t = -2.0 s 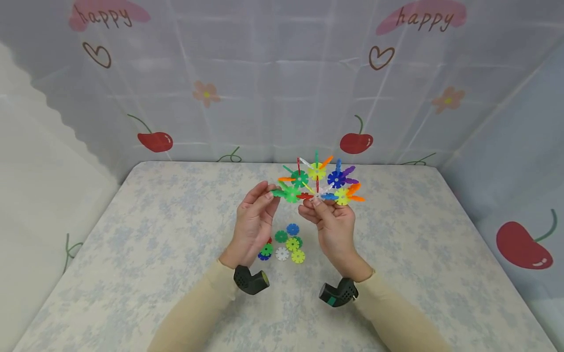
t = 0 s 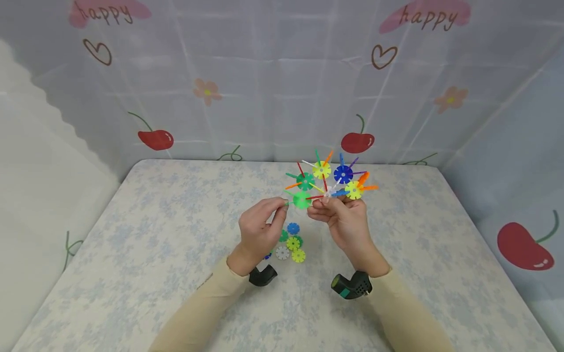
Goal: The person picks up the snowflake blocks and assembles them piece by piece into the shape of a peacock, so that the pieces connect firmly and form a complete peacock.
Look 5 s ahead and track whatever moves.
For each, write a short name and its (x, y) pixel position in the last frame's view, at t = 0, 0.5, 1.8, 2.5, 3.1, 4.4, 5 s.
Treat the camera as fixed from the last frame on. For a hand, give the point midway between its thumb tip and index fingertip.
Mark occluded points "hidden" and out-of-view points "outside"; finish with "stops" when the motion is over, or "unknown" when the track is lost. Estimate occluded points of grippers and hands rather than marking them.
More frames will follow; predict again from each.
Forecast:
multicolored snowflake block fan assembly: (328, 183) (327, 183) (329, 181) (329, 183) (319, 180) (317, 199) (314, 200)
left hand: (290, 205) (289, 203) (287, 202) (291, 210) (283, 198) (291, 232) (290, 231)

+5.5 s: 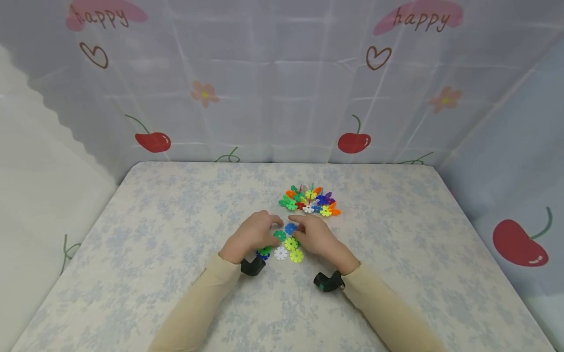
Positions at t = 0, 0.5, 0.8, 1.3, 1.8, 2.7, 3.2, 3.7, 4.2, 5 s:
teal green snowflake disc: (279, 236) (285, 225) (285, 216) (277, 228) (275, 203) (286, 207) (286, 211) (285, 212) (284, 206) (284, 205)
light blue snowflake disc: (291, 229) (294, 221) (294, 212) (285, 224) (282, 196) (281, 196) (282, 200) (283, 202) (278, 194) (275, 195)
yellow snowflake disc: (291, 243) (291, 243) (291, 243) (291, 243) (291, 243) (299, 208) (298, 209) (298, 211) (298, 207) (294, 211)
left hand: (283, 237) (288, 221) (288, 210) (287, 218) (280, 197) (286, 198) (288, 201) (288, 202) (285, 197) (282, 196)
right hand: (293, 225) (299, 224) (299, 216) (291, 227) (292, 223) (305, 213) (306, 210) (307, 213) (306, 211) (303, 217)

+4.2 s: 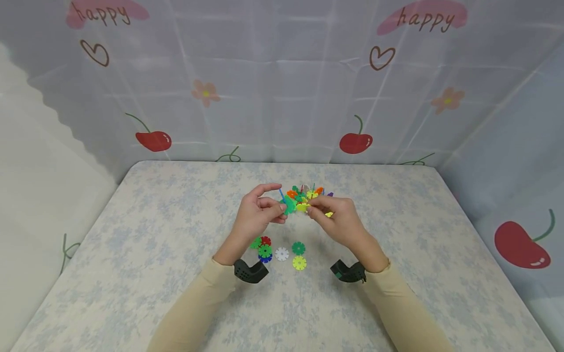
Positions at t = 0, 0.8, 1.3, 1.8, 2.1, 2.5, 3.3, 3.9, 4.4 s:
teal green snowflake disc: (288, 205) (288, 204) (290, 202) (294, 198) (292, 197) (291, 196) (290, 198) (281, 185) (265, 188)
light blue snowflake disc: (281, 194) (279, 194) (278, 195) (286, 199) (288, 203) (286, 203) (288, 205) (277, 196) (276, 194)
yellow snowflake disc: (302, 206) (298, 211) (302, 205) (303, 201) (300, 205) (298, 208) (298, 209) (289, 200) (282, 185)
left hand: (287, 197) (285, 195) (283, 198) (287, 197) (287, 198) (285, 201) (288, 206) (279, 194) (275, 195)
right hand: (309, 211) (305, 217) (309, 211) (311, 206) (307, 209) (307, 214) (303, 214) (297, 230) (302, 240)

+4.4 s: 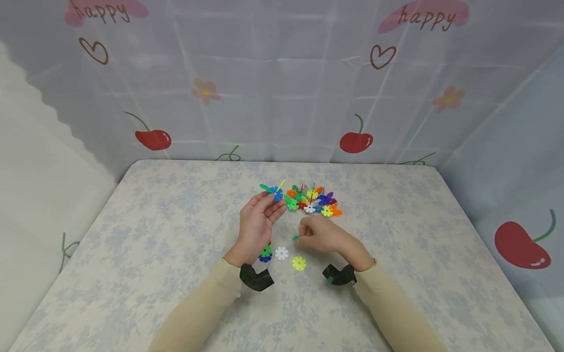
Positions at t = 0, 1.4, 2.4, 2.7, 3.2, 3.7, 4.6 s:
teal green snowflake disc: (265, 188) (281, 201) (272, 208) (269, 206) (281, 218) (291, 227) (288, 227)
light blue snowflake disc: (276, 194) (293, 198) (272, 197) (268, 195) (283, 207) (292, 216) (288, 216)
yellow snowflake disc: (282, 185) (290, 186) (278, 202) (277, 200) (287, 212) (293, 234) (282, 230)
teal green snowflake disc: (297, 238) (306, 202) (272, 186) (267, 185) (283, 197) (292, 205) (290, 205)
yellow snowflake disc: (299, 263) (299, 263) (299, 263) (299, 264) (310, 212) (304, 208) (303, 209)
left hand: (275, 194) (288, 207) (273, 190) (268, 188) (281, 199) (291, 210) (288, 208)
right hand: (302, 239) (306, 207) (301, 241) (303, 264) (312, 226) (305, 214) (304, 215)

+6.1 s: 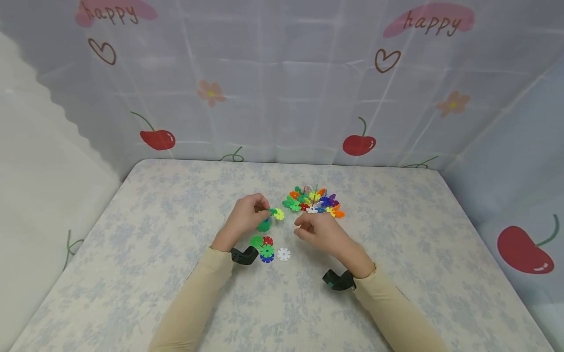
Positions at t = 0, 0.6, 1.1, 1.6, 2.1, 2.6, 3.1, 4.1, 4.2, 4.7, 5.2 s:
teal green snowflake disc: (272, 211) (284, 215) stops
light green snowflake disc: (256, 242) (256, 242) (260, 239) (264, 221) (280, 219) (284, 220) (289, 220) (293, 215) (293, 213) (300, 204) (299, 218)
white snowflake disc: (283, 254) (283, 254) (283, 254) (288, 257) (296, 217) (294, 218) (297, 218) (303, 213) (303, 212) (312, 205) (311, 210)
light green snowflake disc: (267, 251) (267, 251) (267, 251) (267, 251) (267, 251) (267, 251) (267, 251) (270, 258) (270, 258) (286, 209) (291, 213)
left hand: (271, 212) (259, 227) (257, 242) (258, 226) (278, 223) (284, 224) (288, 225) (274, 256) (276, 257) (291, 209) (296, 216)
right hand: (298, 230) (285, 250) (284, 255) (290, 259) (298, 226) (297, 222) (297, 222) (303, 216) (304, 216) (311, 207) (305, 215)

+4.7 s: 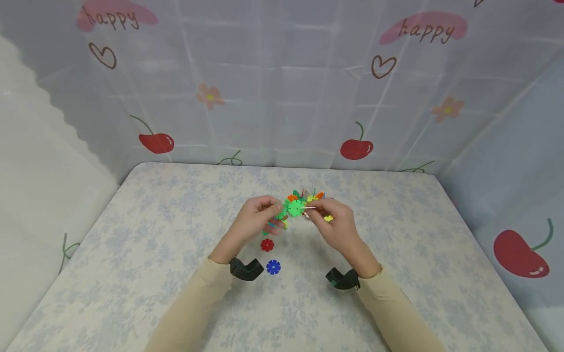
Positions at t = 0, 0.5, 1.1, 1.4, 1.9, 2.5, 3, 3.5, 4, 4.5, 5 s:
light green snowflake disc: (297, 207) (296, 222) (302, 208) (304, 212) (303, 215) (304, 216) (304, 215) (303, 222) (302, 222) (302, 230) (303, 228)
white snowflake disc: (309, 208) (308, 214) (306, 221) (307, 225) (310, 227) (308, 227) (310, 227) (310, 229) (310, 230) (316, 236) (314, 233)
light green snowflake disc: (283, 212) (289, 217) (290, 209) (293, 212) (296, 216) (294, 218) (295, 218) (294, 227) (295, 229) (299, 242) (296, 236)
red snowflake disc: (267, 244) (267, 244) (267, 244) (267, 244) (267, 244) (267, 244) (273, 246) (276, 252) (277, 251) (294, 218) (300, 216)
left hand: (288, 212) (293, 220) (295, 213) (298, 217) (301, 220) (268, 248) (270, 249) (278, 254) (280, 248) (295, 216) (304, 217)
right hand: (308, 210) (302, 219) (312, 212) (313, 214) (313, 220) (314, 216) (313, 215) (310, 218) stops

